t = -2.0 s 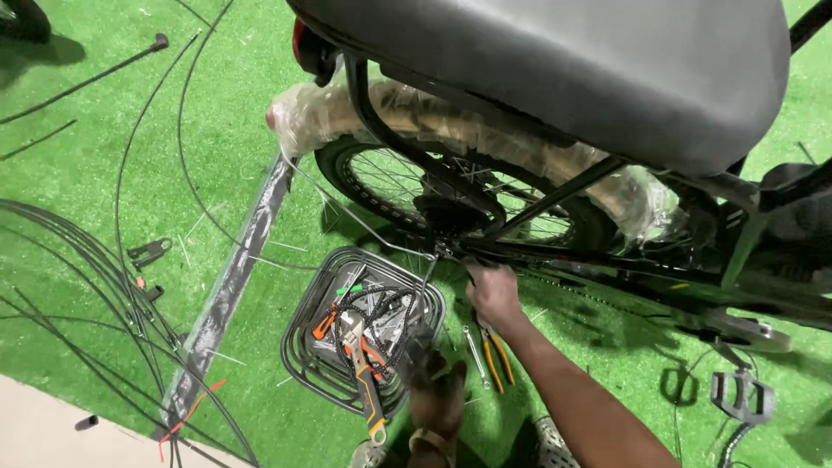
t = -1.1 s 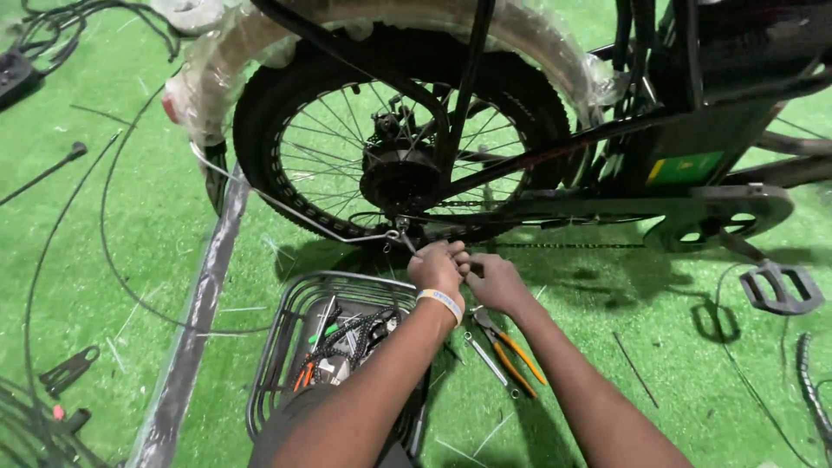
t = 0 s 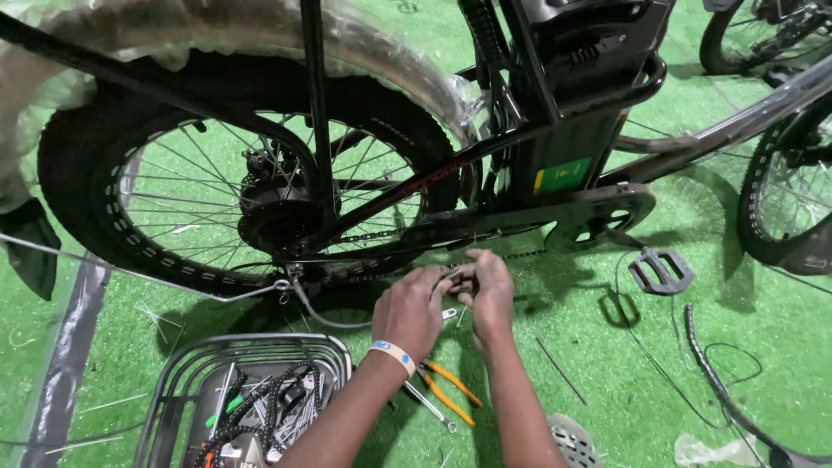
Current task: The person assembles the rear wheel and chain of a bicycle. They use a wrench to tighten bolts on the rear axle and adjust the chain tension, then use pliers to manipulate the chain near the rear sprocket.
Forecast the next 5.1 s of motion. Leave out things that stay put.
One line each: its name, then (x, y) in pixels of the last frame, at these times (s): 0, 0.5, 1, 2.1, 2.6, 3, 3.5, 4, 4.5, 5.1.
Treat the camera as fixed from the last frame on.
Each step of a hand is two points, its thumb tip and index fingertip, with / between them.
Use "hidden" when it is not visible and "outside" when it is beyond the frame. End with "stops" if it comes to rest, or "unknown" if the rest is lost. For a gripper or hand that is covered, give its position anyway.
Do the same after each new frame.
grey motor cable: (351, 325) (326, 334) (327, 321) (336, 320) (333, 317) (331, 319) (332, 319) (330, 321) (327, 318) (334, 322)
left hand: (445, 285)/(446, 275) (421, 268)/(423, 259) (428, 265)/(425, 257) (423, 268)/(427, 261) (425, 267)/(429, 261) (424, 265)/(425, 263) (424, 264)/(425, 257) (420, 272)/(422, 259) (426, 262)/(424, 262) (431, 275)/(433, 271)
right hand: (489, 255)/(470, 252) (462, 253)/(458, 250) (457, 260)/(456, 256) (459, 253)/(450, 245) (458, 248)/(454, 243) (455, 250)/(455, 249) (455, 250)/(456, 247) (449, 251)/(449, 248) (453, 252)/(444, 241) (461, 263)/(463, 270)

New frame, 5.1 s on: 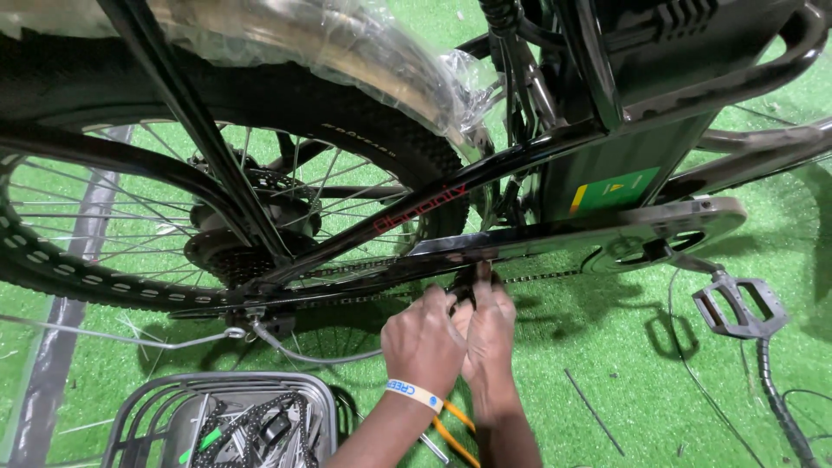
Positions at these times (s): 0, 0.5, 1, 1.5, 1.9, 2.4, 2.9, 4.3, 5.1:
grey motor cable: (321, 361) (313, 368) (321, 360) (318, 355) (301, 382) (306, 381) (318, 367) (320, 385) (320, 385)
silver wire fender stay: (117, 338) (117, 338) (117, 338) (117, 338) (117, 338) (117, 338) (117, 338) (79, 317) (51, 323)
left hand: (440, 310)/(443, 303) (439, 304)/(435, 306) (449, 301)/(450, 300) (447, 302)/(451, 278) (429, 330)/(425, 297) (451, 312)/(439, 317) (452, 306)/(444, 304) (314, 317)/(316, 305) (302, 354)/(298, 349)
right hand: (481, 288)/(483, 297) (475, 288)/(461, 278) (465, 290)/(470, 266) (478, 289)/(469, 276) (467, 286)/(467, 284) (475, 283)/(463, 281) (466, 276)/(450, 275) (409, 321)/(409, 315) (369, 459)/(367, 451)

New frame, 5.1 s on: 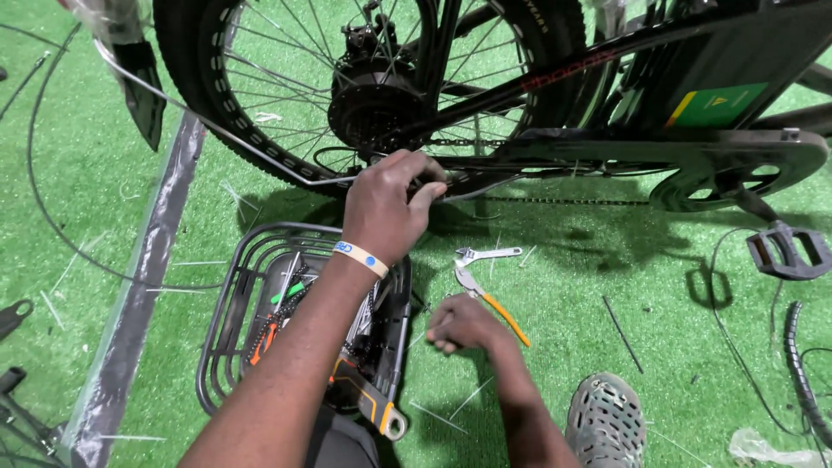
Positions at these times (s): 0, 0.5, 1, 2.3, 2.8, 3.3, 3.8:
silver wire fender stay: (234, 140) (246, 142) (248, 141) (251, 141) (259, 158) (264, 150) (263, 138)
silver combination wrench: (476, 340) (476, 340) (476, 340) (476, 340) (476, 340) (437, 290) (474, 330)
left hand: (437, 191)/(437, 183) (443, 214)/(442, 207) (458, 223)/(461, 227) (366, 206)/(354, 215) (392, 214)/(383, 218) (372, 211)/(360, 219) (386, 220)/(385, 208)
right hand: (432, 338)/(430, 333) (467, 321)/(467, 316) (448, 274)/(439, 264) (367, 307)/(369, 301) (375, 301)/(362, 287) (450, 251)/(448, 246) (479, 278)/(474, 272)

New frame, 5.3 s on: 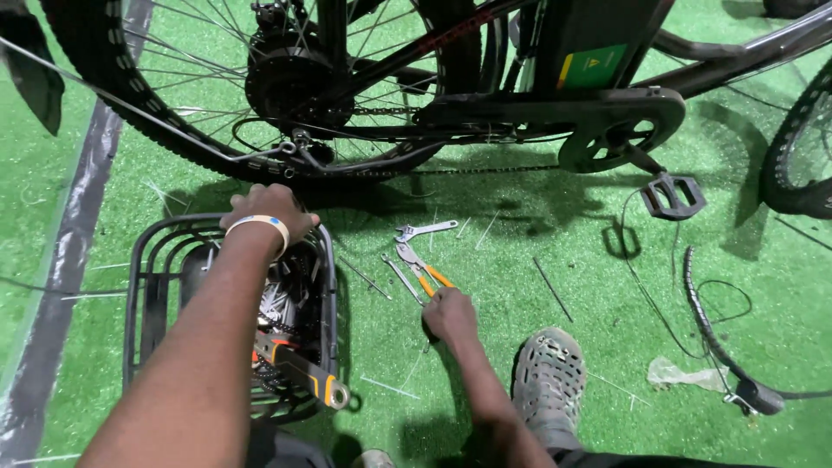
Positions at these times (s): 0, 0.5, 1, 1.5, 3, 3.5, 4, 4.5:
black wire basket of tools: (241, 322) (248, 309) (230, 306) (220, 307) (61, 346) stops
silver wire fender stay: (156, 120) (156, 120) (156, 120) (156, 120) (135, 108) (119, 112) (114, 104) (123, 132)
left hand: (312, 218)/(285, 209) (261, 231)/(234, 209) (193, 290)/(170, 280) (171, 286)/(127, 278) (221, 177)/(209, 164) (220, 156)/(208, 168) (196, 152)/(184, 157) (194, 175)/(194, 168)
right hand: (431, 305)/(432, 313) (406, 267)/(408, 268) (308, 258)/(323, 270) (312, 257)/(326, 263) (304, 265)/(307, 264) (261, 199)/(269, 189) (247, 194)/(263, 194) (246, 199)/(253, 199)

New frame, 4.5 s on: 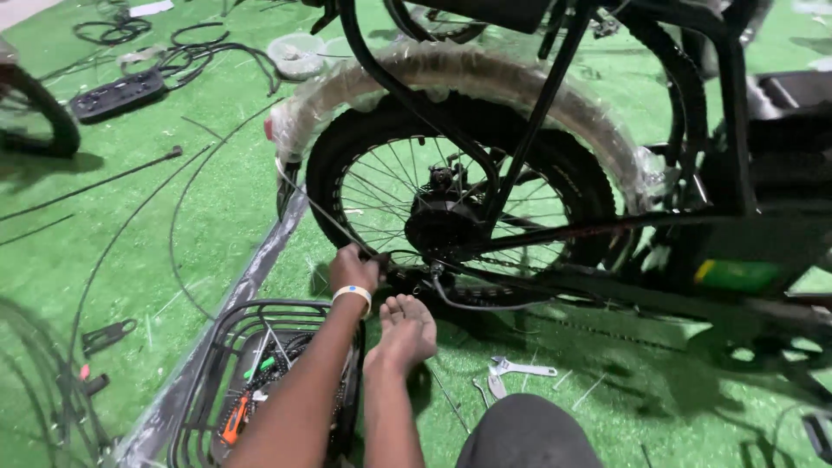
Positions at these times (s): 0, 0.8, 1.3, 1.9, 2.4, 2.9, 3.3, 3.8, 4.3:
silver wire fender stay: (331, 221) (316, 218) (330, 211) (325, 199) (323, 197) (322, 205) (326, 208) (328, 214) (331, 214)
small bolt: hidden hidden hidden (428, 286) (421, 304) (402, 331) (406, 328) (417, 332) (416, 332)
left hand: (370, 264)/(370, 257) (398, 269)/(377, 255) (402, 274)/(397, 255) (385, 253)/(399, 230) (385, 262)/(389, 230) (384, 269)/(375, 236) (397, 267)/(390, 263) (399, 299)/(412, 264) (399, 291)/(420, 261)
right hand: (409, 300)/(414, 300) (430, 288)/(439, 289) (417, 281)/(424, 282) (423, 289)/(434, 283) (416, 311)/(426, 304) (398, 335)/(406, 329) (403, 330)/(413, 324) (415, 335)/(427, 331) (413, 336)/(425, 332)

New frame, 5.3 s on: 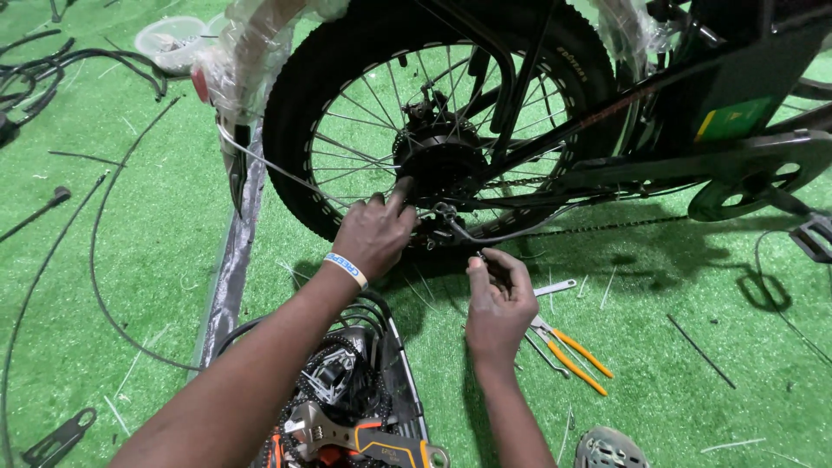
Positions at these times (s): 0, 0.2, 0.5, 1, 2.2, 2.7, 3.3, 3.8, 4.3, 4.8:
thin dark hex key: (511, 357) (511, 357) (511, 357) (511, 357) (511, 357) (511, 357) (511, 357) (511, 357) (511, 357) (464, 336)
small bolt: (480, 256) (476, 243) (454, 207) (440, 207) hidden hidden hidden hidden hidden hidden
left hand: (399, 223)/(399, 216) (397, 220)/(399, 216) (393, 223)/(396, 216) (396, 215)/(399, 210) (394, 212)/(397, 210) (393, 214)/(397, 211) (393, 214)/(397, 214) (393, 217)/(400, 214) (391, 214)/(390, 212) (393, 227)/(375, 221)
right hand: (478, 264)/(483, 257) (475, 249)/(482, 241) (453, 214)/(460, 202) (441, 216)/(448, 209) (438, 207)/(449, 208) (437, 210)/(450, 209) (448, 218)/(446, 208) (474, 223)/(479, 214) (517, 341)/(523, 332) (463, 349)/(462, 342)

